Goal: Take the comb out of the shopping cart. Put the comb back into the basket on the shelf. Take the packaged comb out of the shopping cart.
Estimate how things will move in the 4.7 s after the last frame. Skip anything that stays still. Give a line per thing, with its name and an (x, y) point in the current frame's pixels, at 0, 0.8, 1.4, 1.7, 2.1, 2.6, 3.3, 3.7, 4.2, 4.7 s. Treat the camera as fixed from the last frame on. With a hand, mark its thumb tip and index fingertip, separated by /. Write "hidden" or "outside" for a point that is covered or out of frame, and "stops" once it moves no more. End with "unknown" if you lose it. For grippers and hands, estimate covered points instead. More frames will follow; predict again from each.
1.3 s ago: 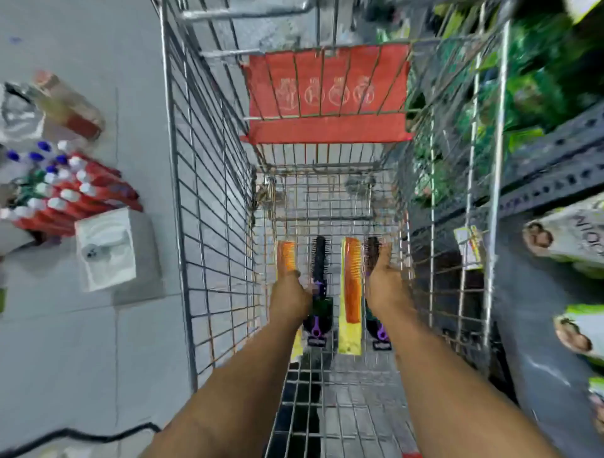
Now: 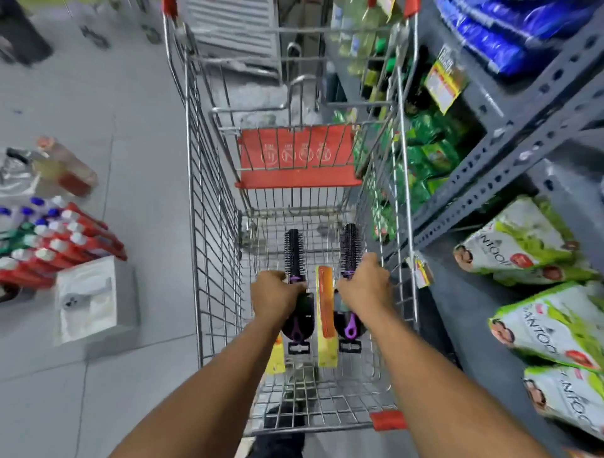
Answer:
black round hairbrush with purple handle: (295, 288) outside outside outside outside outside hidden hidden hidden hidden
left hand: (307, 281)/(283, 274) outside unknown
right hand: (341, 278)/(363, 265) outside unknown

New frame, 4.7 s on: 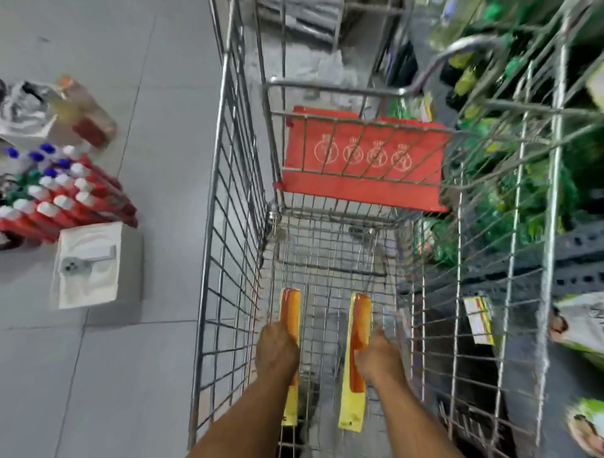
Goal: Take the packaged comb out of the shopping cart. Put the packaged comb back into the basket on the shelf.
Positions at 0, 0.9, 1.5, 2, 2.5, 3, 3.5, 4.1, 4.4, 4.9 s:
orange comb in yellow packaging: (291, 354) (290, 355) (299, 360) (393, 432) hidden hidden hidden hidden hidden hidden
orange comb in yellow packaging: (356, 361) (357, 360) (366, 369) outside hidden hidden hidden hidden hidden hidden
left hand: (286, 336)/(287, 340) (284, 340)/(278, 332) (304, 338)/(292, 316) (385, 338)/(386, 315) unknown
right hand: (361, 348)/(373, 333) (354, 357)/(367, 356) (367, 349)/(368, 349) (467, 371)/(464, 399) unknown

